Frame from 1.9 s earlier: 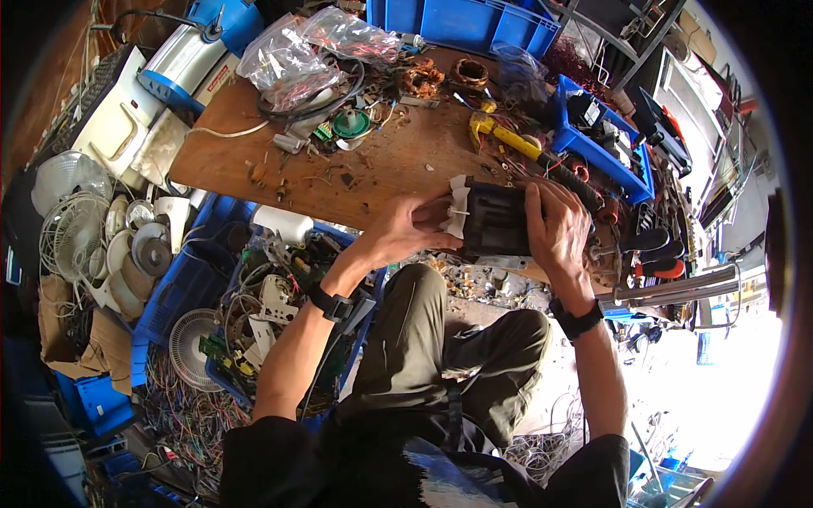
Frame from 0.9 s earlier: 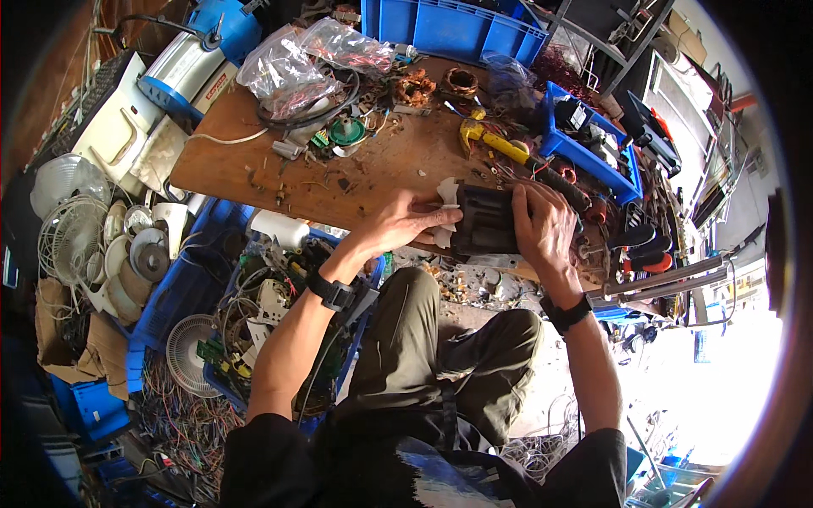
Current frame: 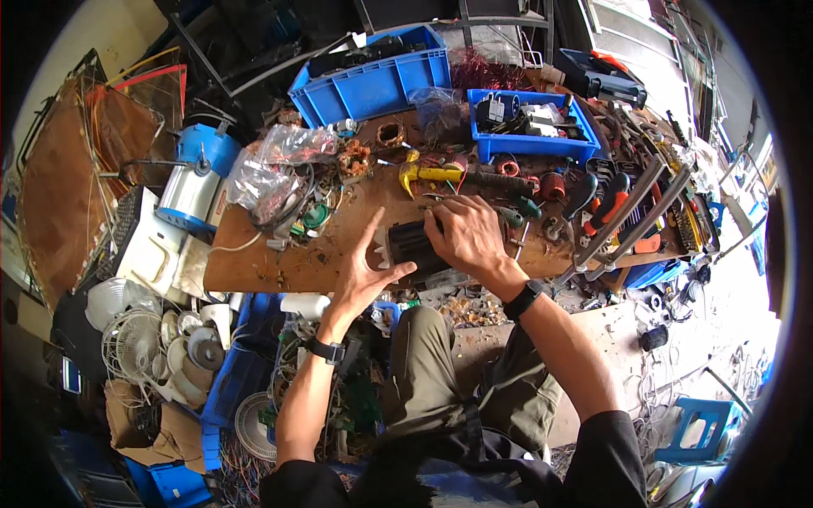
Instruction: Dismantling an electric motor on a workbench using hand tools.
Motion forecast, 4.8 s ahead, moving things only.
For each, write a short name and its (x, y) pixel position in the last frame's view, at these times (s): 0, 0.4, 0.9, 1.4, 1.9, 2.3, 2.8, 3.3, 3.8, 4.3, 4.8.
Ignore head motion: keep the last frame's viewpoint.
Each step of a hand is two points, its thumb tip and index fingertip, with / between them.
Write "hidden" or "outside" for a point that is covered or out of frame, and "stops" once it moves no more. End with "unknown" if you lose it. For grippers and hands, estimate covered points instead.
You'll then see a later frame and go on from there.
black electric motor with white fan: (427, 245) (443, 247) (444, 246) (453, 245) (434, 247) (429, 245) (427, 244) (423, 245) (428, 245) (433, 247) (438, 247)
left hand: (407, 262)/(376, 208) (399, 235)/(389, 218) (394, 239)/(394, 230) (397, 238)/(394, 229) (385, 239)/(383, 231) (374, 237)/(373, 229) (373, 235)/(371, 226) (369, 239)/(365, 229) (374, 236)/(370, 225) (380, 235)/(376, 224) (395, 236)/(392, 225)
right hand: (426, 218)/(433, 215) (493, 238)/(500, 208) (522, 275)/(532, 238) (584, 437)/(592, 408) (595, 392)/(615, 377) (583, 365)/(586, 352) (589, 393)/(589, 385) (582, 408)/(580, 398) (530, 325)/(524, 311) (485, 264)/(474, 256) (477, 252)/(466, 257)

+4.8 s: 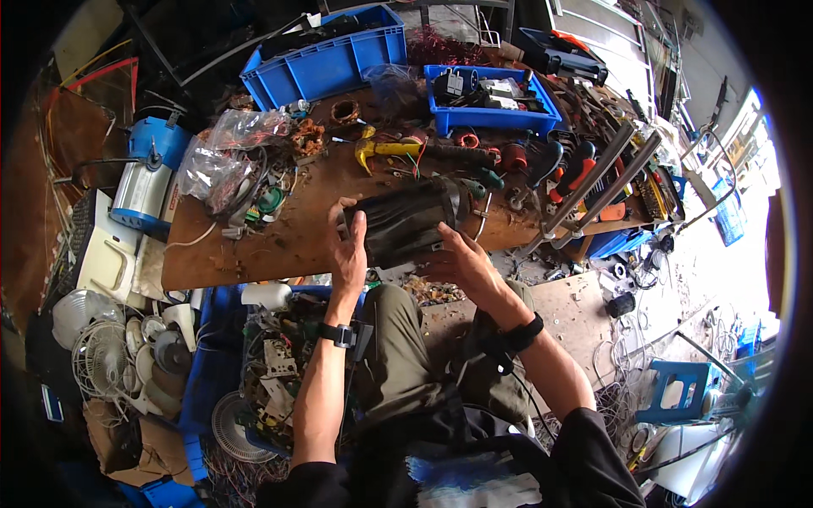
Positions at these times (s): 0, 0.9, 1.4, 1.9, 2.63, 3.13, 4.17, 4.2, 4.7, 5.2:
black electric motor with white fan: (404, 222) (408, 222) (412, 218) (421, 210) (420, 209) (419, 208) (410, 218) (410, 218) (404, 220) (405, 223)
left hand: (359, 213)/(356, 202) (355, 214)/(352, 203) (371, 212)/(361, 199) (379, 206)/(366, 196) (387, 207)/(372, 192) (389, 208)/(370, 192) (369, 225)/(358, 203) (367, 227)/(355, 205) (358, 231)/(357, 219) (356, 223)/(347, 210)
right hand: (445, 225)/(432, 232) (454, 200)/(460, 184) (455, 188)/(450, 174) (462, 184)/(456, 171) (411, 160)/(424, 165) (407, 158)/(415, 155) (406, 164)/(419, 163) (406, 165)/(418, 163) stops

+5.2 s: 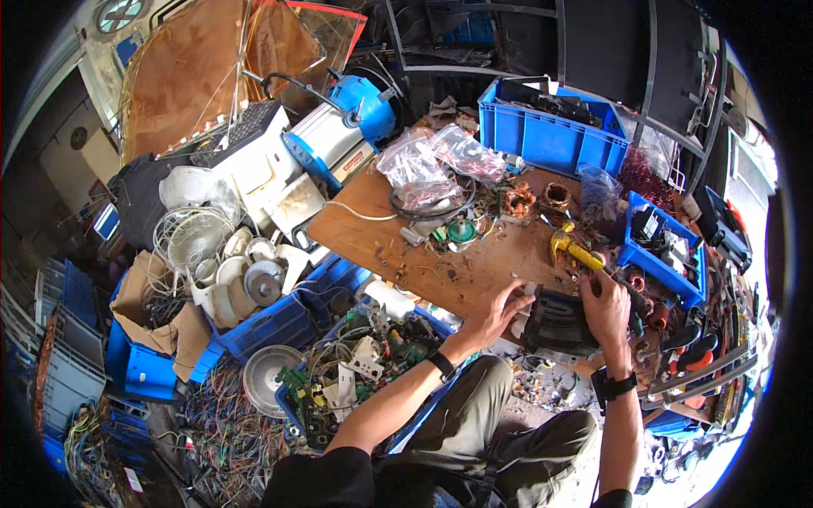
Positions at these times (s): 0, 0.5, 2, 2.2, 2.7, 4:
left hand: (527, 299)/(525, 283) (522, 288)/(518, 287) (512, 310)/(517, 286) (523, 315)/(518, 281) (537, 317)/(525, 272) (544, 308)/(539, 258)
right hand: (586, 278)/(595, 284) (589, 274)/(596, 275) (593, 268)/(594, 277) (595, 265)/(595, 272) (592, 265)/(595, 271) (551, 421)/(558, 417)

